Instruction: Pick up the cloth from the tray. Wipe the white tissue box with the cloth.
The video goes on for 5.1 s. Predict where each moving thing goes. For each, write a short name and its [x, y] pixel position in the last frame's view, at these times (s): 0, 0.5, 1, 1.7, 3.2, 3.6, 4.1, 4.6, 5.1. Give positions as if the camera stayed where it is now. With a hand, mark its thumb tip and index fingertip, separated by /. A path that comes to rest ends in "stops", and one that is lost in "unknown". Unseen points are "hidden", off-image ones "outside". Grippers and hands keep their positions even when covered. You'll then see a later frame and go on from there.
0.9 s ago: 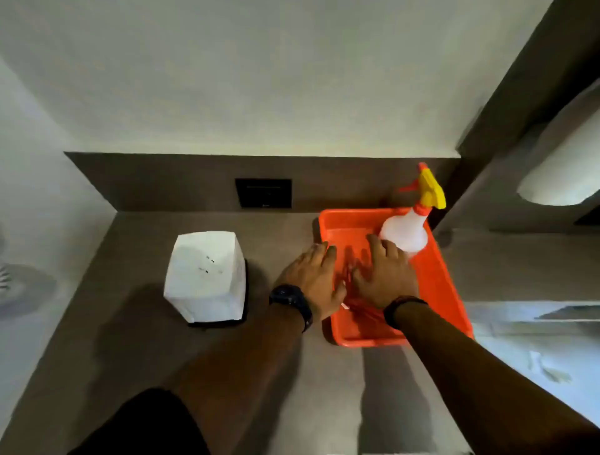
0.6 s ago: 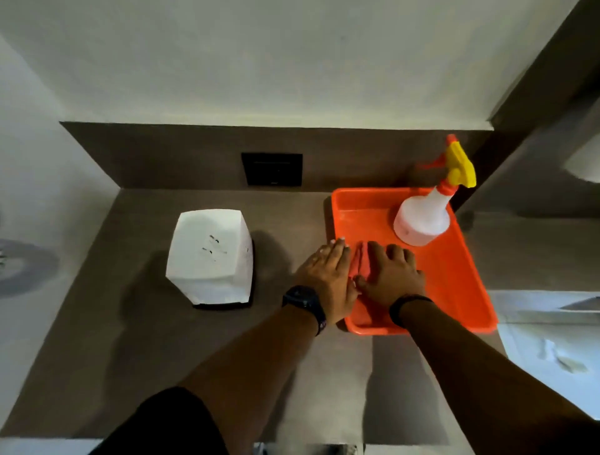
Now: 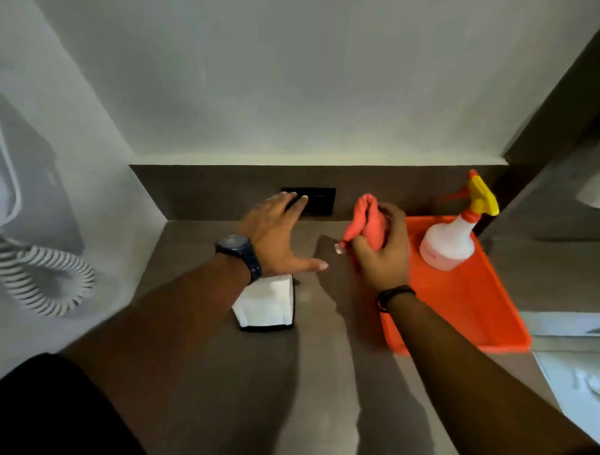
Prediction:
orange-red cloth: [367, 223] [298, 273] [298, 269] [299, 267] [303, 292] [274, 255] [248, 264] [248, 264] [253, 260]
white tissue box: [265, 289] [265, 287] [267, 287] [265, 288] [265, 292] [258, 291] [247, 294] [250, 295] [254, 291]
left hand: [326, 263]/[303, 194] [293, 305]/[282, 236] [293, 305]/[285, 237] [293, 303]/[287, 235] [303, 301]/[270, 233] [256, 315]/[266, 238] [257, 305]/[244, 254] [257, 308]/[242, 254] [261, 304]/[239, 250]
right hand: [350, 237]/[370, 210] [297, 257]/[295, 247] [295, 261]/[300, 243] [291, 258]/[298, 242] [306, 270]/[302, 269] [287, 236]/[277, 227] [239, 282]/[236, 255] [234, 282]/[233, 255] [248, 276]/[243, 250]

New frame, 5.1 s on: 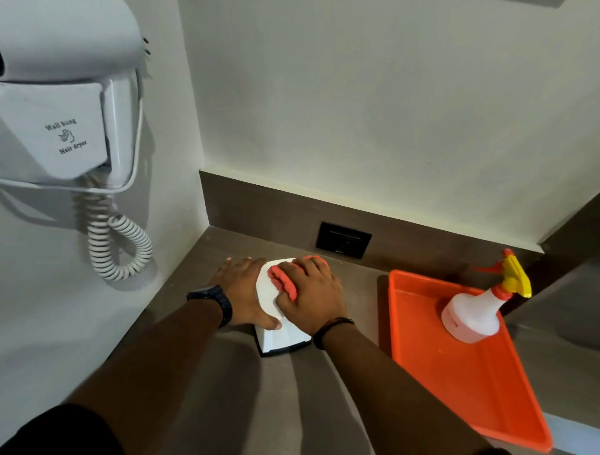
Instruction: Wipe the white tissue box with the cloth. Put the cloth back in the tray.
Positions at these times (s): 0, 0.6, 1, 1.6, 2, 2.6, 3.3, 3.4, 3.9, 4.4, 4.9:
orange-red cloth: [292, 278] [363, 290] [364, 295] [311, 300] [311, 298] [308, 303] [308, 301] [309, 297] [306, 292] [359, 280] [430, 353]
white tissue box: [281, 308] [294, 294] [291, 296] [282, 300] [282, 298] [282, 300] [282, 299] [281, 298] [282, 298] [290, 295] [290, 295]
left hand: [285, 322]/[275, 267] [335, 278]/[272, 234] [324, 277]/[290, 260] [288, 327]/[305, 252] [287, 328]/[306, 254] [288, 326]/[305, 255] [290, 318]/[304, 250] [290, 318]/[303, 251] [296, 320]/[307, 251] [332, 328]/[331, 249] [409, 393]/[409, 309]
right hand: [281, 292]/[281, 267] [362, 267]/[362, 266] [368, 270]/[369, 269] [314, 283]/[324, 275] [312, 283]/[324, 274] [310, 292]/[322, 278] [312, 289]/[322, 279] [309, 287]/[320, 275] [299, 296]/[311, 272] [381, 271]/[380, 256] [406, 354]/[413, 329]

